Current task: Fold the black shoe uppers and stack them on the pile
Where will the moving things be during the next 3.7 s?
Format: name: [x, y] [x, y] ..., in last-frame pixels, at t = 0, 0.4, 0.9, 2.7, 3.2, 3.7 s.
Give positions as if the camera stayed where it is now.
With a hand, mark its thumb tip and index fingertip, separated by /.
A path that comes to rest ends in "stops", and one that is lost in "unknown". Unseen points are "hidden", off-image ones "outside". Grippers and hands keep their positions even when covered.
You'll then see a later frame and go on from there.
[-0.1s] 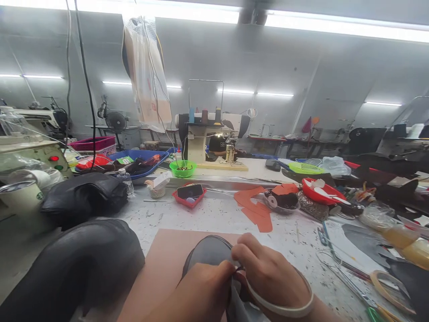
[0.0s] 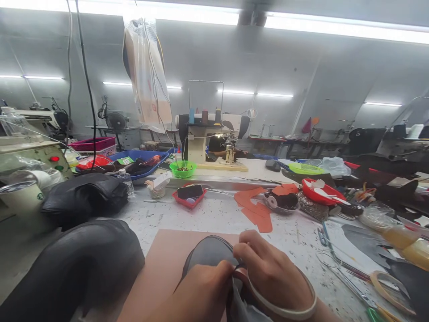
black shoe upper: [211, 255] [216, 287] [221, 293] [80, 259] stops
black shoe upper: hidden hidden hidden [217, 271] [220, 275] [214, 258]
thin roll of white tape: [280, 295] [288, 299] [276, 309] hidden [319, 306] [292, 296]
left hand: [230, 283]/[233, 285] [229, 271]/[233, 267] [219, 265]/[224, 264] [174, 242]/[178, 225] [207, 250]/[210, 240] [230, 273]/[237, 289]
right hand: [243, 259]/[238, 266] [234, 278]/[227, 281] [238, 271]/[230, 273] unknown

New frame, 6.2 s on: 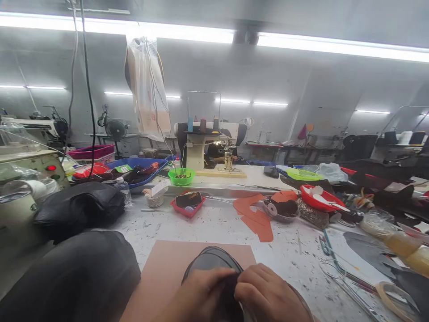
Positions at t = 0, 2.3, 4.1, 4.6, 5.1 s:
black shoe upper: [221, 282] [76, 278] [76, 278] hidden hidden
black shoe upper: hidden [219, 287] [134, 290] [74, 275] [74, 275]
thin roll of white tape: [298, 302] [326, 320] hidden hidden hidden
left hand: [224, 281]/[235, 282] [200, 263]/[201, 252] [109, 267]/[115, 262] [169, 237]/[161, 229] [198, 266]/[202, 257]
right hand: [245, 295]/[243, 301] [267, 313]/[268, 321] unknown

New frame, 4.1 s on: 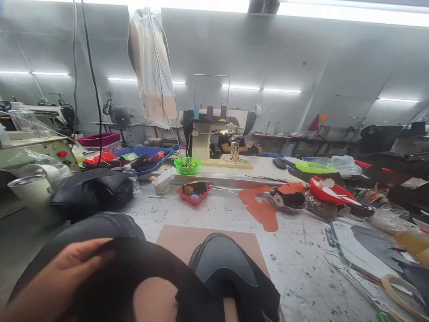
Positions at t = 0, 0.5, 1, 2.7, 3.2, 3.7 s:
black shoe upper: [144, 268] [88, 252] [88, 252] [88, 252] hidden hidden
black shoe upper: [228, 270] [228, 270] [221, 271] hidden [86, 250] [86, 250]
left hand: [120, 246]/[126, 243] [176, 222]/[167, 214] [203, 249]/[207, 241] unknown

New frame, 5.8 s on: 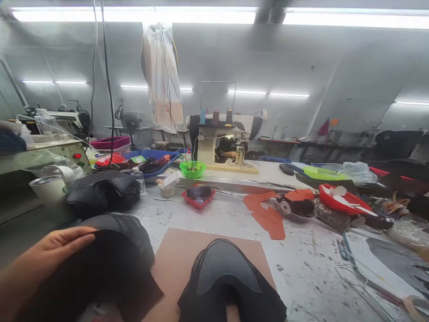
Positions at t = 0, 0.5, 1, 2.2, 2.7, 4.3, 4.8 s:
black shoe upper: [101, 268] [102, 245] [102, 245] [102, 245] [102, 245] hidden hidden
black shoe upper: [228, 276] [228, 276] [227, 270] [224, 272] [225, 255] [94, 256] [94, 256]
thin roll of white tape: hidden hidden [327, 302] [287, 293] [291, 303] hidden hidden
left hand: [98, 227]/[111, 228] [181, 217]/[176, 210] [212, 250]/[217, 239] [222, 251]/[226, 262] [243, 281]/[253, 278] [104, 197]/[100, 195] [172, 245]/[172, 237]

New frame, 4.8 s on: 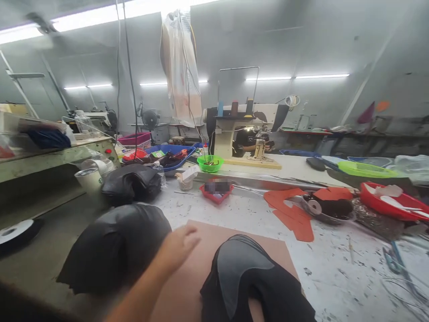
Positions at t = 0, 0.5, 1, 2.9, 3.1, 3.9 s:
black shoe upper: [249, 273] [250, 261] [250, 252] [130, 236] stops
black shoe upper: hidden hidden hidden [255, 269] [250, 264] [244, 252]
thin roll of white tape: hidden hidden [343, 311] hidden outside [324, 310]
left hand: [194, 234]/[193, 226] [225, 240]/[226, 235] [267, 277]/[277, 291] [241, 253]/[230, 235] [229, 248]/[223, 230] [269, 268]/[280, 282]

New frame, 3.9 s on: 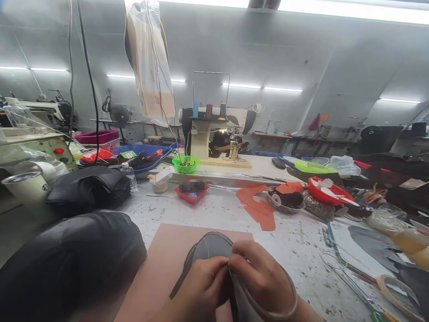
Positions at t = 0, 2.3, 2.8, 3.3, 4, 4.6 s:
black shoe upper: [211, 253] [77, 259] stops
black shoe upper: hidden [230, 283] [230, 284] [224, 277] [218, 260] [219, 292]
thin roll of white tape: [271, 293] hidden hidden hidden [280, 298] [295, 321]
left hand: [231, 265]/[241, 276] [218, 253]/[212, 234] [220, 256]/[213, 237] [204, 242]/[205, 237] [227, 290]/[245, 299] [227, 272]/[237, 278]

